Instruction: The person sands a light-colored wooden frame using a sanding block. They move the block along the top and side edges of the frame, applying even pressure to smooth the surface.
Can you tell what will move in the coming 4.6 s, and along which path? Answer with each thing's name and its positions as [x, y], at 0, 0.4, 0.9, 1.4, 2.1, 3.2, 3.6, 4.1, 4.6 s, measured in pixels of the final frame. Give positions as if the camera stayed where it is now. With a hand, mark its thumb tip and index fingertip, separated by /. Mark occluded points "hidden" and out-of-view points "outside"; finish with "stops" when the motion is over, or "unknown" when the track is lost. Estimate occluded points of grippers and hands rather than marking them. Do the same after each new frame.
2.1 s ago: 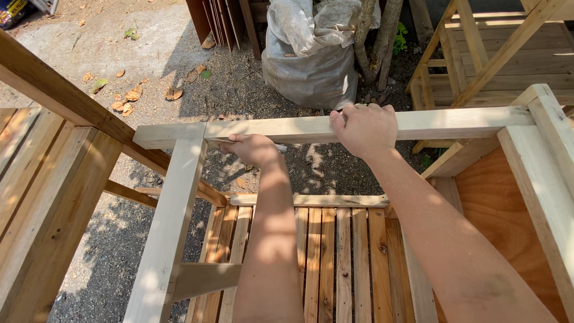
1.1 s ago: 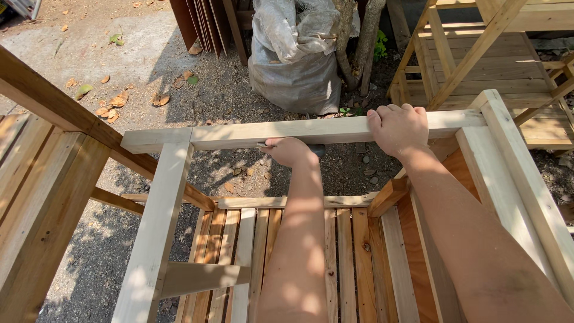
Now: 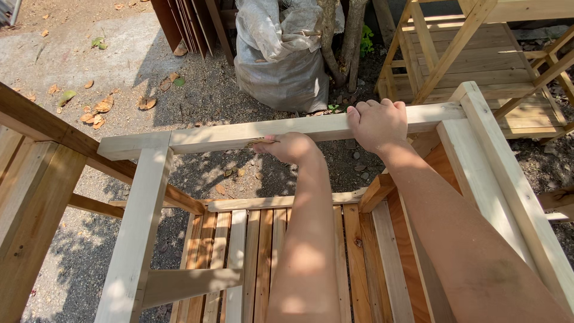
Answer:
folded tan sandpaper sheet: [265, 141] [254, 147] [262, 135] [269, 132] [210, 142] [292, 145] [324, 127] [284, 129] [352, 120]
left hand: [263, 137]/[249, 148] [258, 142]/[261, 138] [265, 135]/[246, 143] [290, 129]/[267, 106] [235, 133]/[222, 116] [250, 124]/[248, 130] [190, 150]/[168, 150] [189, 147]/[173, 156] [186, 147]/[172, 155]
right hand: [354, 108]/[361, 117] [349, 110]/[359, 117] [352, 110]/[362, 116] [356, 108]/[366, 115] [365, 103]/[373, 109] [299, 145]/[296, 131] [278, 142]/[265, 115] [239, 143]/[226, 107] [332, 128]/[321, 94]

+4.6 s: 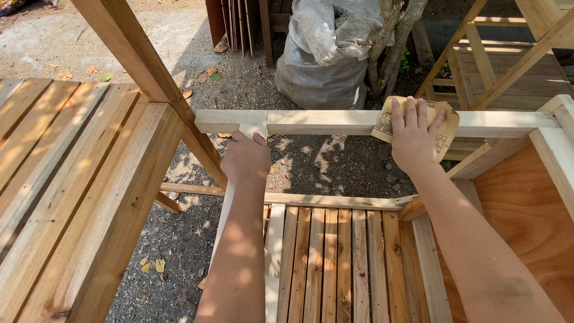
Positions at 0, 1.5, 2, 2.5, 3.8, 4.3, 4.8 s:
folded tan sandpaper sheet: [418, 126] [327, 128] [396, 131] [321, 133] [320, 133] [358, 137] [435, 130]
left hand: [255, 133]/[237, 141] [268, 135]/[257, 116] [267, 133]/[254, 114] [261, 130]/[262, 125] [263, 121]/[263, 121] [264, 125]/[265, 116] [264, 127]/[264, 115]
right hand: [394, 132]/[390, 98] [308, 139]/[293, 109] [363, 129]/[370, 96] [298, 136]/[296, 105] [296, 138]/[281, 107] [335, 136]/[342, 105] [411, 144]/[446, 116]

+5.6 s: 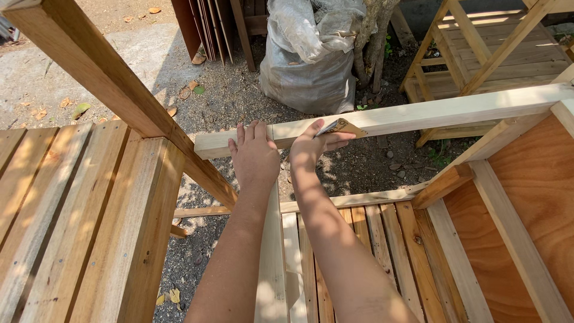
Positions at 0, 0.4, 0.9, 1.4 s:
right hand: [332, 117]/[362, 133] [326, 117]/[358, 133] [329, 116]/[350, 140] [328, 114]/[351, 141]

